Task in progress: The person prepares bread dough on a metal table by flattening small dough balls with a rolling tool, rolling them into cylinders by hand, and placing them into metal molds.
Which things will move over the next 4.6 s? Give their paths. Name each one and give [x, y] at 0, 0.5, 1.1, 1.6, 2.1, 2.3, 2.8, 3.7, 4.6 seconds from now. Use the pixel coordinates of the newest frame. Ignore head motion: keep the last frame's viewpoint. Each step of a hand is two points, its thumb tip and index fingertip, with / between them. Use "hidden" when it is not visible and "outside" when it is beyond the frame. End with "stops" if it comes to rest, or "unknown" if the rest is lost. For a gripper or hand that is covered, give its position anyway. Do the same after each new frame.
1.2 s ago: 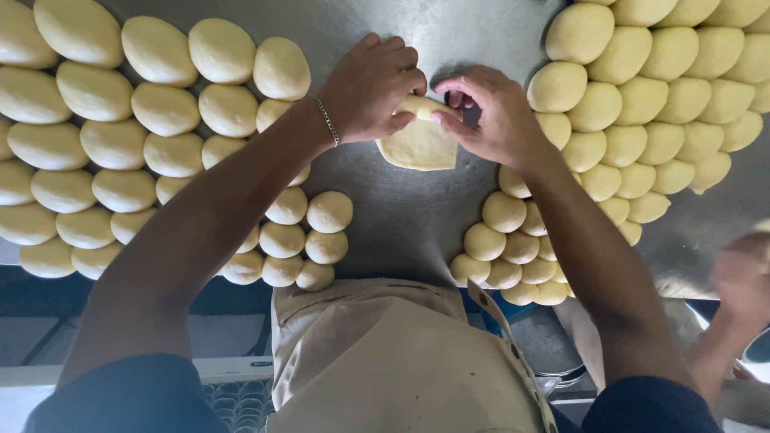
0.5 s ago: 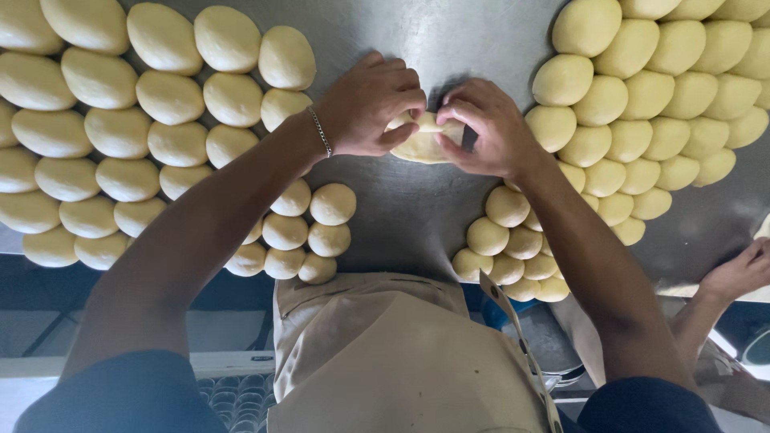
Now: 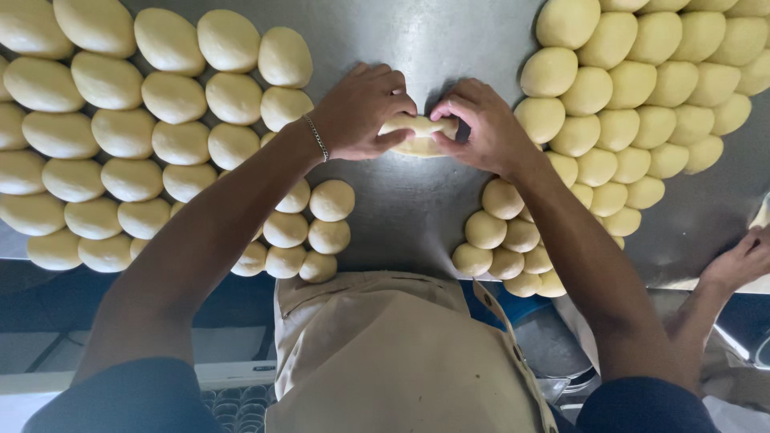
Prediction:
flattened dough piece rolled into a cylinder: [419, 133] [419, 129] [415, 130] [417, 130] [424, 132] [426, 134] [427, 140] [428, 126] outside
left hand: [409, 138]/[408, 116] [404, 143]/[406, 116] [399, 137]/[405, 117] [394, 138]/[405, 115] [403, 146]/[409, 122] [406, 145]/[416, 120] [408, 140]/[422, 124] [432, 140]/[441, 107] outside
right hand: [434, 137]/[436, 119] [428, 134]/[432, 115] [425, 140]/[430, 124] [431, 144]/[436, 119] [434, 158]/[446, 118] [430, 158]/[444, 118] [436, 154]/[445, 127] [459, 121]/[456, 104] [463, 116]/[469, 93]

